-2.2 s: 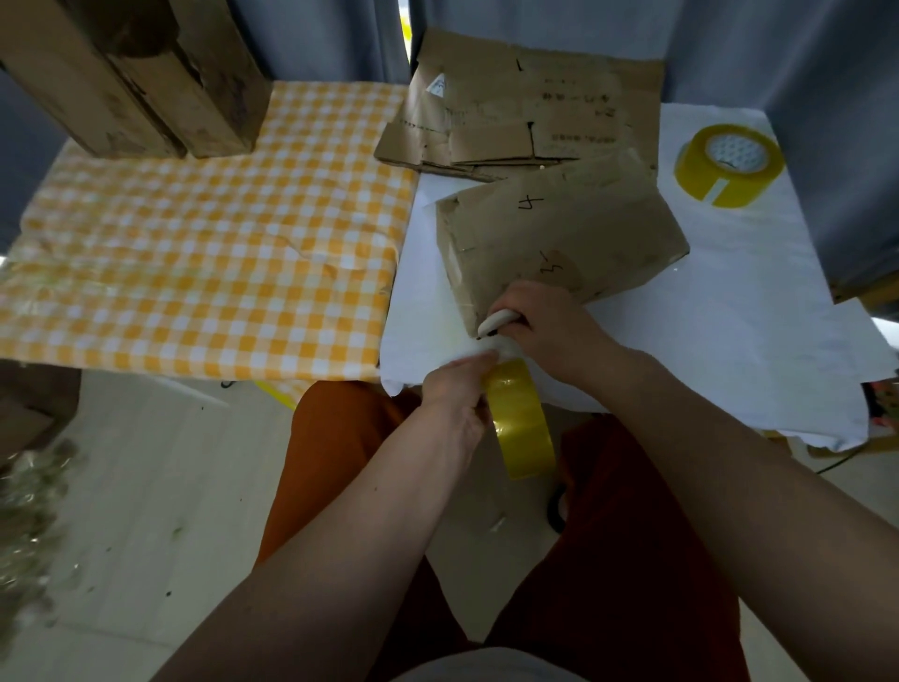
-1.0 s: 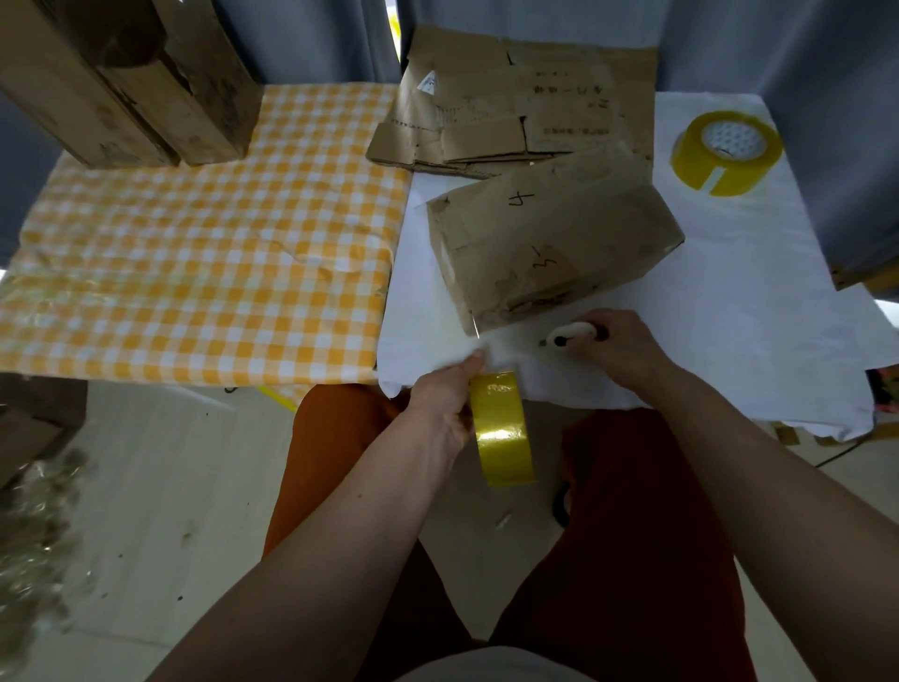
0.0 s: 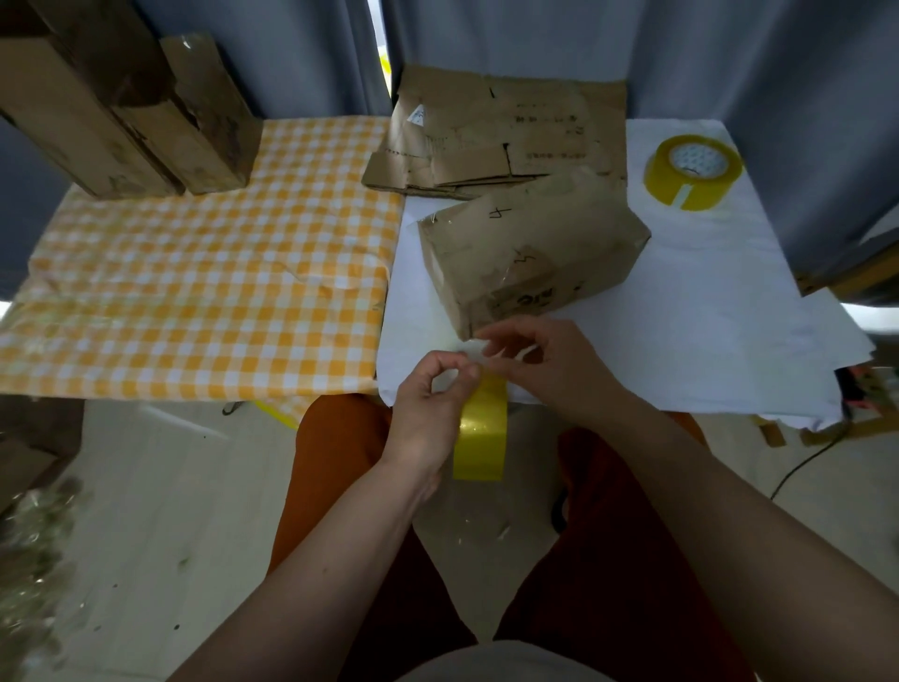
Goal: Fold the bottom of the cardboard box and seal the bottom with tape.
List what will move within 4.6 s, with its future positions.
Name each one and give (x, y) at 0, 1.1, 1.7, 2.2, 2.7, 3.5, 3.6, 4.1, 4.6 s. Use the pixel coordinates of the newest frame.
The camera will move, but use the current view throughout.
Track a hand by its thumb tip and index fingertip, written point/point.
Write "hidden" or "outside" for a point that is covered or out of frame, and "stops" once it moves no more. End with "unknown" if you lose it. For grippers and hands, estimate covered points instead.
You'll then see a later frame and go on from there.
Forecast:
yellow tape roll: (480, 425) (504, 427) (557, 392) (627, 310) (640, 327) (632, 320) stops
left hand: (479, 362)/(480, 369) (506, 361)/(513, 369) (570, 370)/(526, 351) (661, 339)/(671, 333) (596, 310)/(607, 285) (422, 265)/(404, 276) (435, 226)/(394, 238) (441, 217)/(401, 207) (455, 260)/(451, 233)
right hand: (484, 357)/(473, 333) (510, 358)/(505, 334) (572, 340)/(579, 338) (671, 336)/(677, 337) (705, 348)/(701, 329) (487, 260)/(494, 228) stops

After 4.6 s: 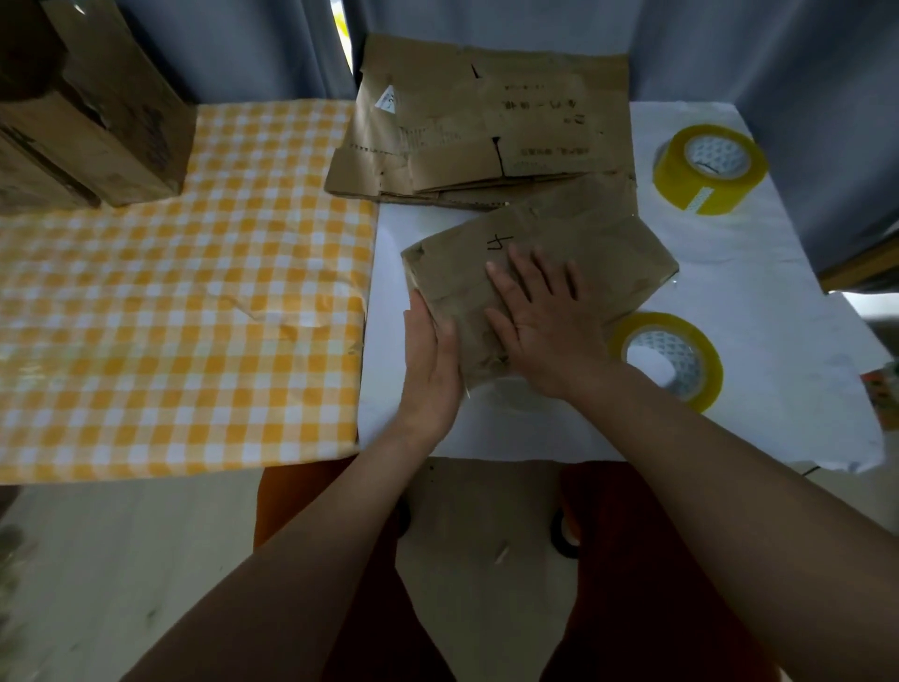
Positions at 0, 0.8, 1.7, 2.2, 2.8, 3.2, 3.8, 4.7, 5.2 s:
small cardboard box marked 4: (534, 278) (537, 282) (539, 266) (536, 279) (519, 275) (467, 296) (454, 248) (416, 339) (389, 363)
left hand: (451, 309)/(443, 272) (464, 392)/(393, 315) (465, 300)/(473, 297) (442, 278)/(376, 265) (438, 256)/(393, 222) (516, 351)/(458, 253) (415, 226)/(358, 140) (435, 424)/(355, 332) (295, 390)/(271, 323)
right hand: (491, 305)/(493, 259) (492, 307)/(494, 259) (510, 303)/(499, 271) (623, 254)/(657, 239) (648, 201)/(646, 201) (615, 228)/(588, 223) (493, 316)/(507, 226) (436, 431)/(453, 351) (475, 389)/(451, 303)

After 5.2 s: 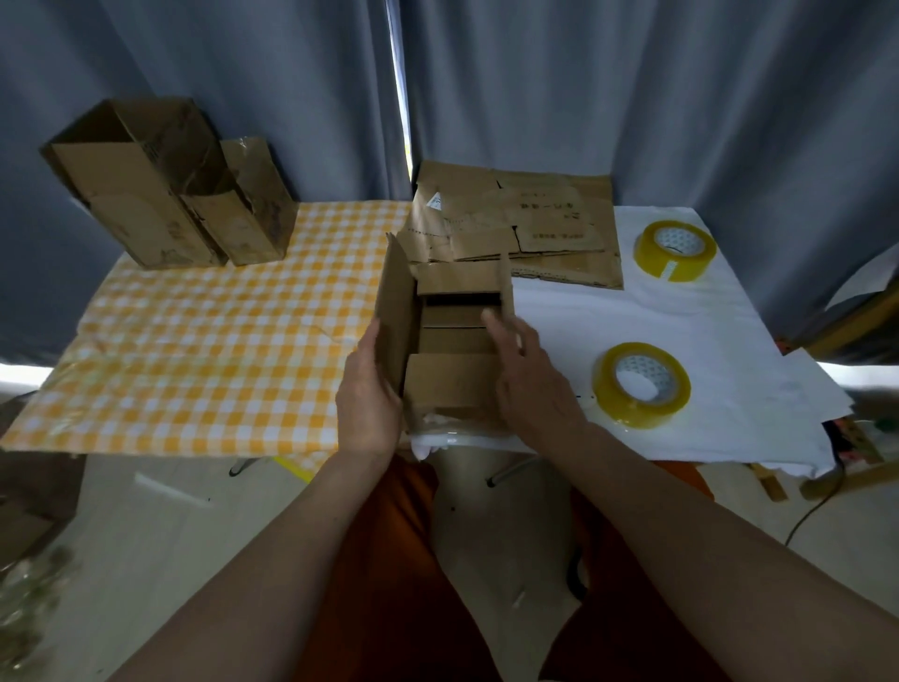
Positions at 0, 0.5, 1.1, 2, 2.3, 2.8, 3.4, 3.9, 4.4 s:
small cardboard box marked 4: (449, 342) (461, 341) (463, 353) (468, 346) (467, 339) (380, 254) (322, 212) (311, 215) (311, 215)
large flattened cardboard box with white label: (587, 264) (587, 264) (587, 264) (587, 264) (587, 264) (587, 264) (587, 264) (587, 264) (568, 277)
left hand: (382, 366)/(373, 320) (446, 358)/(428, 322) (447, 421)/(400, 355) (440, 425)/(396, 343) (426, 401)/(385, 330) (290, 285)/(299, 232) (260, 234)/(259, 187) (357, 224)/(368, 205) (406, 242)/(394, 245)
right hand: (502, 371)/(490, 307) (560, 384)/(543, 345) (481, 349)/(479, 324) (488, 282)/(487, 237) (541, 339)/(564, 320) (428, 272)/(414, 252) (347, 218)/(342, 202) (411, 270)/(421, 255) (504, 263)/(507, 237)

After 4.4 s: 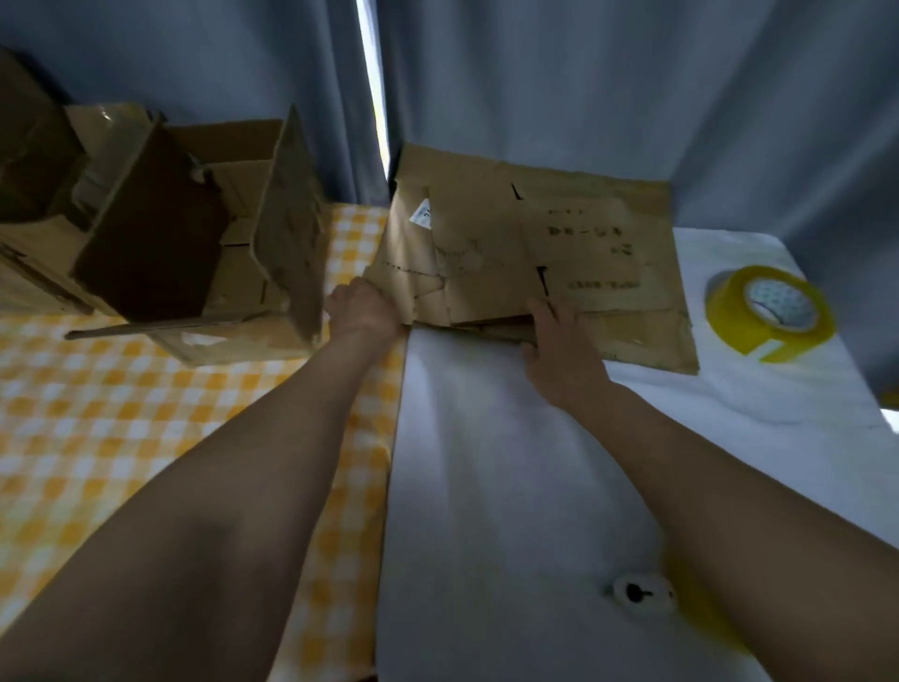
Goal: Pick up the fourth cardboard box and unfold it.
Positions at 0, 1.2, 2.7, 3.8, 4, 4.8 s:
cardboard box with handwritten Chinese characters: (534, 253) (547, 290) (606, 543) (522, 539) (525, 557) (526, 530)
large flattened cardboard box with white label: (604, 329) (516, 314) outside stops
left hand: (378, 292)/(359, 291) (352, 392)/(349, 361) outside/(714, 663) outside outside (358, 680)/(352, 638)
right hand: (529, 338)/(534, 293) (533, 394)/(531, 344) outside outside outside/(620, 610) outside/(727, 621)

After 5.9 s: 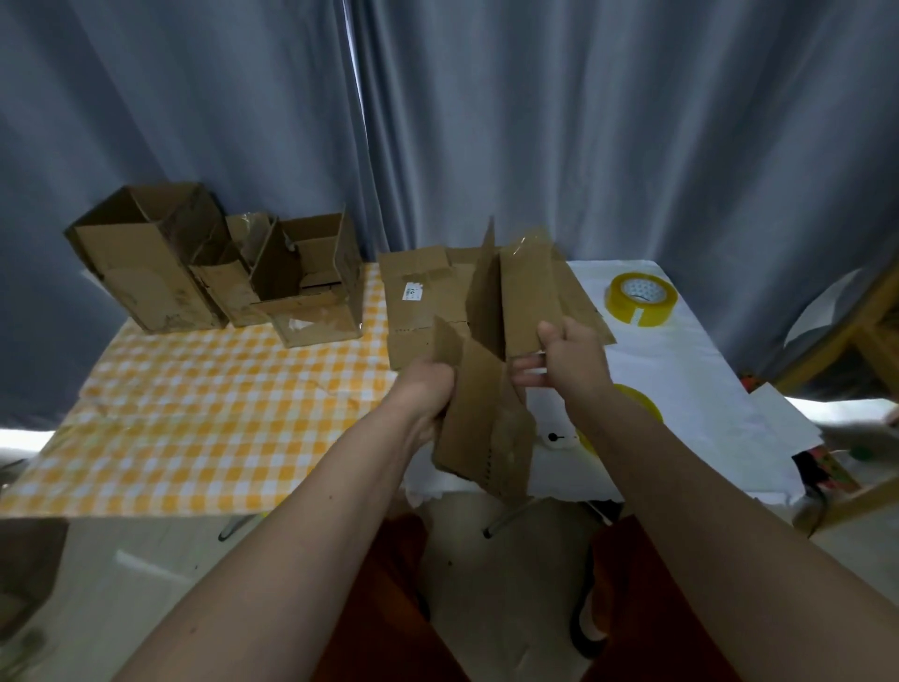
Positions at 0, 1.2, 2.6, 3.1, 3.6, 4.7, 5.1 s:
cardboard box with handwritten Chinese characters: (494, 363) (482, 378) (486, 365) (481, 365) (482, 368) (480, 374) (479, 377)
left hand: (457, 375)/(476, 367) (402, 334)/(368, 316) (426, 365)/(436, 347) (441, 369)/(430, 334) (447, 368)/(438, 330) (501, 396)/(468, 335) (489, 388)/(467, 335)
right hand: (544, 323)/(536, 328) (570, 343)/(573, 340) (587, 353)/(579, 331) (555, 371)/(527, 351) (496, 344)/(512, 247) (480, 386)/(488, 333) (551, 292)/(529, 305)

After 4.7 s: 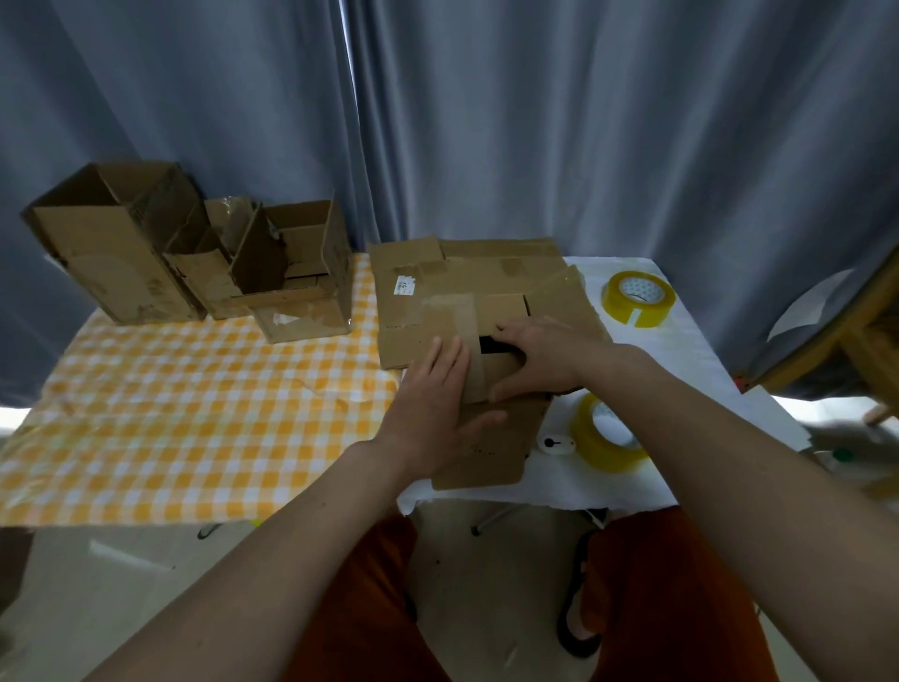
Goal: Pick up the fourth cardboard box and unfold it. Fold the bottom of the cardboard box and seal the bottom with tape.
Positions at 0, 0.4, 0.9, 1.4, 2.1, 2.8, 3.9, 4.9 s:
yellow tape roll: (612, 433) (612, 433) (612, 433) (612, 433) (612, 433) (621, 424) (576, 303) (523, 302)
cardboard box with handwritten Chinese characters: (480, 382) (480, 385) (483, 386) (461, 388) (484, 391) (484, 389) (493, 395) (488, 404)
left hand: (503, 407)/(468, 339) (490, 397)/(467, 340) (498, 409)/(447, 344) (453, 422)/(452, 331) (498, 425)/(430, 333) (559, 416)/(525, 334) (560, 378)/(518, 319) (482, 343)/(464, 323)
right hand: (481, 396)/(489, 337) (558, 297)/(534, 310) (515, 359)/(528, 354) (508, 346)/(513, 324) (528, 336)/(541, 313) (599, 388)/(593, 398) (600, 280)/(574, 275) (535, 309)/(526, 279)

